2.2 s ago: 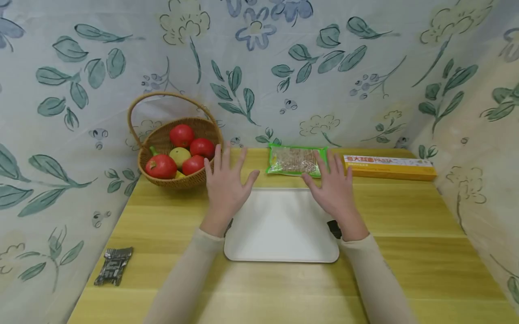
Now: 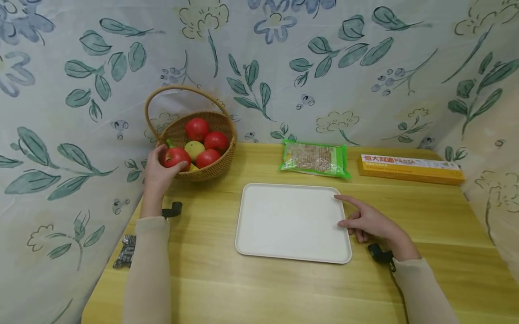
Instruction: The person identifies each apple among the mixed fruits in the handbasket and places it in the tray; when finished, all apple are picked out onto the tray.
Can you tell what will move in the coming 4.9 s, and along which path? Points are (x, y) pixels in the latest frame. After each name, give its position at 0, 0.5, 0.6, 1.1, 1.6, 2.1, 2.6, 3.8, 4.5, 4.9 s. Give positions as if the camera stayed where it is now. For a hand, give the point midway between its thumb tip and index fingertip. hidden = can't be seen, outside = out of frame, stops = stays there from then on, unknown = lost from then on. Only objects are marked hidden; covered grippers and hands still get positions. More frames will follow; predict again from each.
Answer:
red apple: (177, 159) (174, 163) (175, 162) (176, 154) (172, 142) (205, 157) (247, 179) (254, 190) stops
left hand: (177, 153) (176, 159) (177, 158) (177, 148) (171, 136) (208, 154) (251, 177) (256, 178) (193, 104) (194, 110)

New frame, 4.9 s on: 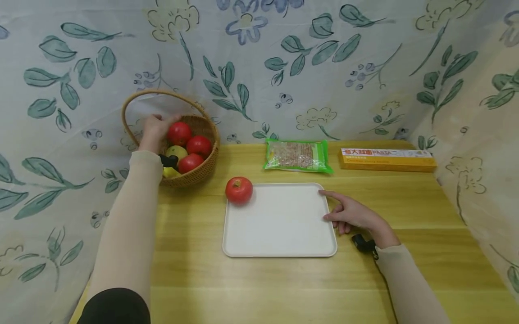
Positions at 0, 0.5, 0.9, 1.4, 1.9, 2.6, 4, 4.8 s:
red apple: (179, 133) (179, 133) (180, 133) (180, 133) (174, 128) (168, 132) (273, 187) (272, 189)
left hand: (172, 114) (176, 124) (183, 129) (182, 130) (177, 125) (172, 126) (279, 187) (277, 190)

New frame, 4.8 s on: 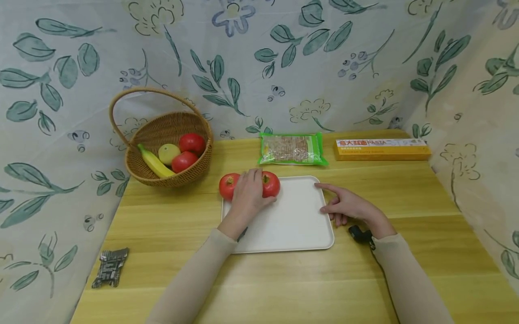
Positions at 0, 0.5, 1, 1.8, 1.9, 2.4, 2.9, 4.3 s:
left hand: (273, 185) (269, 185) (260, 175) (181, 122) (177, 116) (187, 120) (195, 140) (186, 128)

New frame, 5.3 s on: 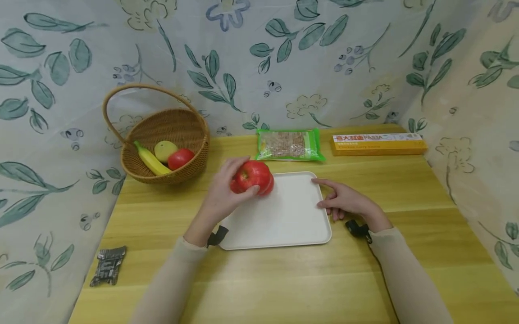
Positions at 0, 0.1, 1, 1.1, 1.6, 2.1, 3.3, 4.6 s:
red apple: (253, 177) (264, 178) (290, 177) stops
left hand: (260, 172) (270, 173) (299, 175) (299, 175) (296, 175) (294, 174) (189, 140) (184, 150)

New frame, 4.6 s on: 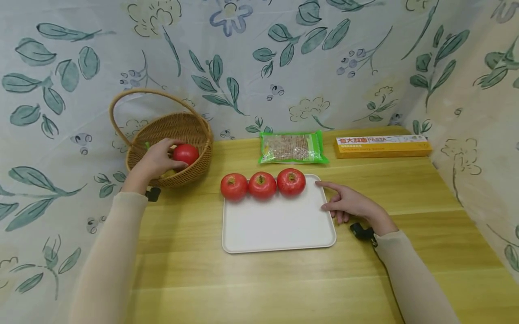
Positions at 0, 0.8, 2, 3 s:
red apple: (185, 155) (177, 155) (302, 192) (319, 184)
left hand: (189, 154) (177, 153) (307, 190) (323, 182)

